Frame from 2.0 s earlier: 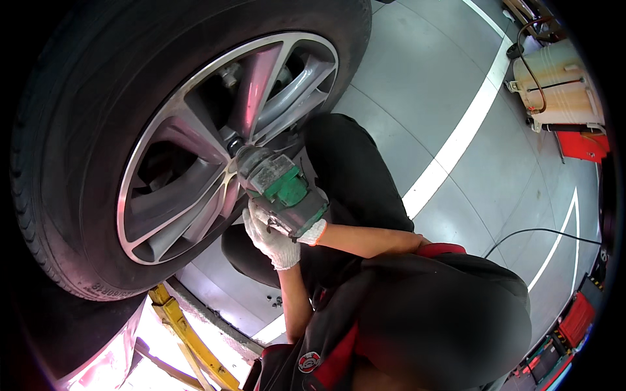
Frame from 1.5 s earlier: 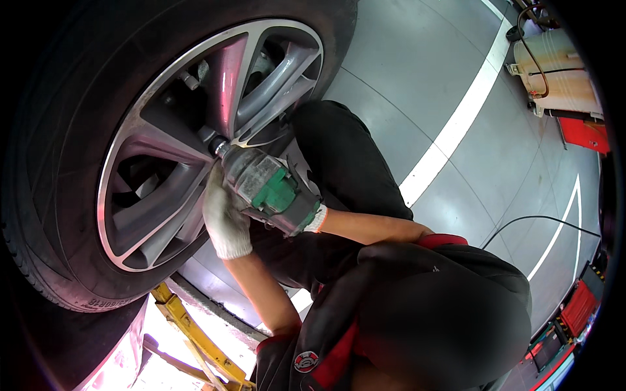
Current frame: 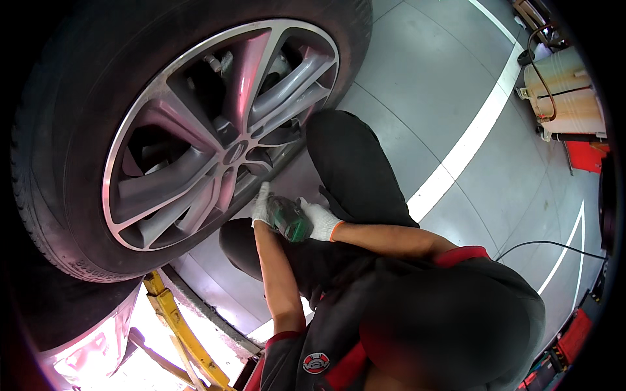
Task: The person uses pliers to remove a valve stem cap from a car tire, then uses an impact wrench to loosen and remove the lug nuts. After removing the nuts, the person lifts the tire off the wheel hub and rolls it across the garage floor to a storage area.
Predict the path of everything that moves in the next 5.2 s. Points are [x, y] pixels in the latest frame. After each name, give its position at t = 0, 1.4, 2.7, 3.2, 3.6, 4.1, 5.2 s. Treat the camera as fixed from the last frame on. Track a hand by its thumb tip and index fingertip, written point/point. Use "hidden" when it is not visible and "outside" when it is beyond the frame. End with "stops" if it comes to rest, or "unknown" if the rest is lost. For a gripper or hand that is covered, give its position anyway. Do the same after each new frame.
green and grey cordless impact wrench: [290, 219] [291, 183] [284, 181] [270, 195] [286, 212] [292, 208] [279, 195]
left hand: [269, 183]/[271, 189] [243, 184]/[253, 178] [213, 203]/[223, 192] [212, 186]/[223, 171] [222, 177]/[240, 170] [237, 179]/[252, 167] [232, 190]/[247, 184]
right hand: [294, 209]/[295, 211] [266, 213]/[258, 186] [260, 218]/[256, 190] [257, 217]/[243, 192] [292, 195]/[270, 196] [284, 225]/[278, 193] [261, 213]/[256, 193]

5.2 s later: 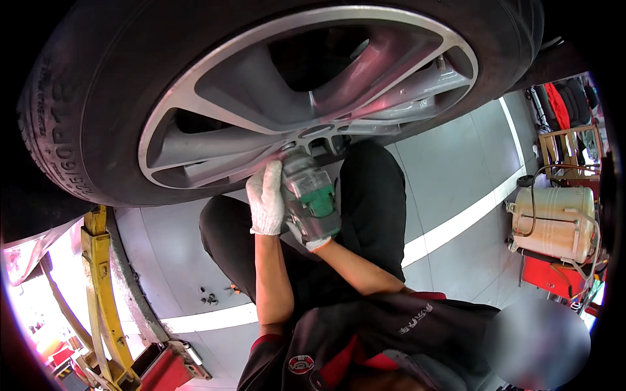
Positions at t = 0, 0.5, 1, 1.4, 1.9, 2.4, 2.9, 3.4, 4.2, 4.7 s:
green and grey cordless impact wrench: [309, 195] [306, 198] [302, 201] [318, 219] [330, 204] [321, 213] [313, 212] [322, 211] [327, 199] [331, 189]
left hand: [273, 164]/[284, 168] [267, 160]/[285, 161] [269, 148]/[282, 149] [295, 155]/[308, 165] [315, 153]/[319, 148] [303, 160]/[311, 164] [307, 172]/[311, 172] [299, 161]/[310, 163] [304, 161]/[312, 155] [303, 168]/[311, 169]
right hand: [277, 204]/[280, 182] [275, 208]/[286, 177] [322, 193]/[301, 173] [335, 217]/[317, 191] [306, 215]/[322, 185] [343, 208]/[326, 198] [329, 212]/[325, 204] [333, 209]/[325, 197] [329, 201]/[329, 177] [315, 196]/[321, 169]

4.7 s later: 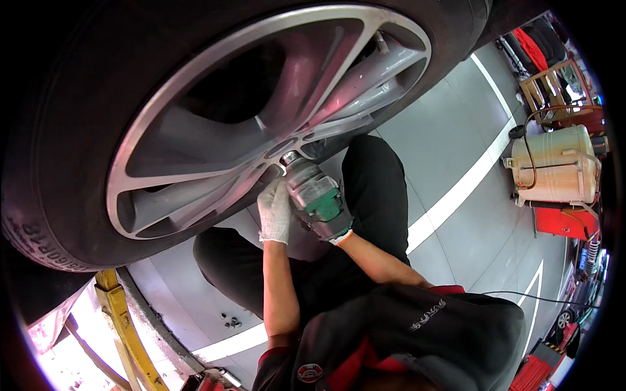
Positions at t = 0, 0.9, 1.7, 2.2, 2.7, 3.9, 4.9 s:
green and grey cordless impact wrench: [316, 195] [316, 198] [309, 198] [308, 194] [307, 193] [309, 197] [302, 227]
left hand: [283, 182]/[292, 180] [279, 180]/[291, 185] [274, 180]/[287, 186] [274, 182]/[285, 182] [275, 180]/[287, 183] [271, 175]/[282, 181] [260, 181]/[268, 182]
right hand: [301, 207]/[301, 178] [292, 216]/[301, 179] [308, 204]/[300, 178] [294, 207]/[299, 178] [284, 206]/[285, 179] [282, 210]/[281, 185] [315, 212]/[299, 208]

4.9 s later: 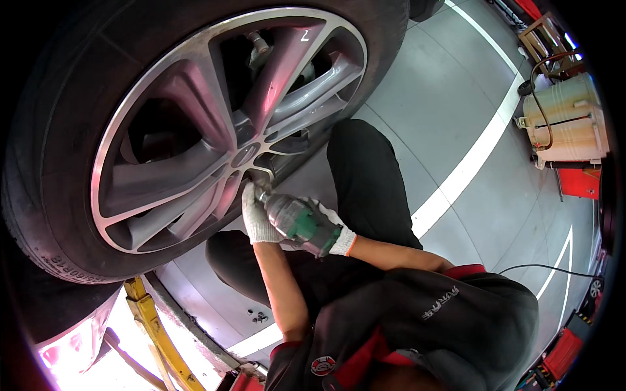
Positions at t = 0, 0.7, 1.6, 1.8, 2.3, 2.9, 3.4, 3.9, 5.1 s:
green and grey cordless impact wrench: [298, 222] [290, 219] [294, 232] [312, 214] [318, 178] [329, 176] [325, 178] [313, 176] [307, 221]
left hand: [251, 184]/[259, 184] [270, 195]/[269, 195] [240, 204]/[248, 201] [256, 168]/[261, 164] [265, 160]/[267, 166] [271, 197]/[270, 200] [270, 201]/[268, 204] [259, 220]/[262, 235] [257, 147]/[276, 145]
right hand: [310, 205]/[293, 203] [295, 230]/[299, 210] [300, 218]/[285, 216] [307, 217]/[293, 200] [289, 201]/[284, 175] [287, 201]/[280, 185] [282, 203]/[276, 186] [270, 204]/[266, 194] [299, 227]/[292, 198]

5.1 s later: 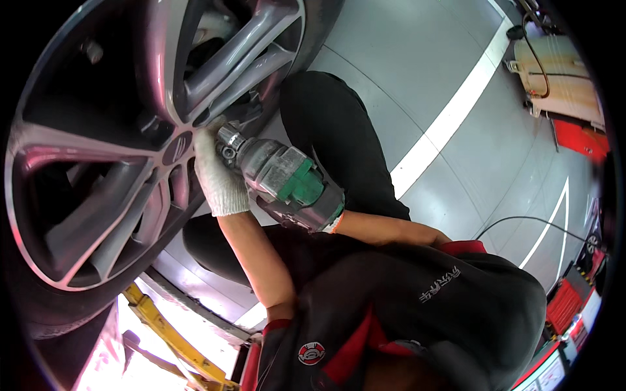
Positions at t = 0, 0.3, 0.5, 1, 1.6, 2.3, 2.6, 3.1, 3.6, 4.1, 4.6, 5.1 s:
green and grey cordless impact wrench: [286, 180] [275, 192] [256, 224] [244, 288] [182, 353] [211, 285] [217, 272] [200, 288] [175, 304] [175, 304] [175, 304] hidden
left hand: [195, 130]/[220, 118] [207, 148]/[218, 140] [192, 180]/[202, 178] [203, 280]/[214, 265] [189, 327]/[203, 318] [218, 310]/[220, 304] [222, 298]/[226, 293] [238, 286]/[242, 280] [278, 275]/[278, 277] [275, 277]/[274, 284] [216, 279]/[212, 284] [198, 213]/[190, 211]
right hand: [261, 206]/[245, 177] [264, 219]/[247, 187] [278, 182]/[256, 188] [252, 269]/[230, 256] [196, 312]/[199, 307] [228, 274]/[222, 270] [221, 246]/[222, 249] [208, 253]/[209, 252] [192, 161]/[193, 153] [162, 184]/[162, 171] [273, 31]/[271, 25] [242, 167]/[239, 159]

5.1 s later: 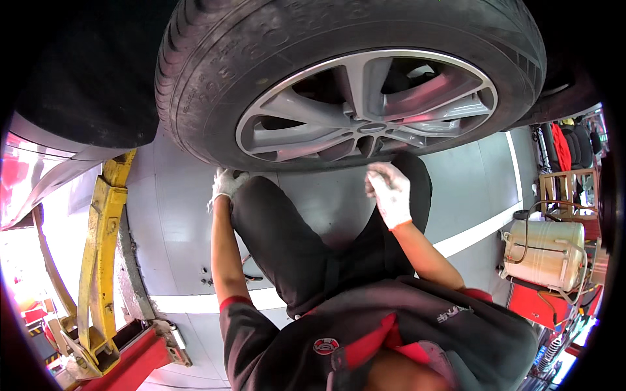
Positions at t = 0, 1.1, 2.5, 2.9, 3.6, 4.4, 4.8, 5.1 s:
green and grey cordless impact wrench: hidden [221, 188] [237, 233] stops
chrome lug nut: [348, 113] hidden hidden [358, 128] hidden hidden hidden hidden
left hand: [243, 177]/[234, 169] [245, 198]/[226, 180] [356, 147]/[352, 122] [354, 134]/[339, 116] [356, 128]/[349, 132] [304, 163]/[290, 160] [244, 283]/[242, 281] [244, 278]/[242, 278]
right hand: [372, 179]/[370, 173] [378, 171]/[377, 167] [358, 156]/[359, 131] [362, 160]/[359, 136] [352, 186]/[349, 178] [367, 184]/[362, 178] [382, 176]/[376, 171] [413, 164]/[408, 157]

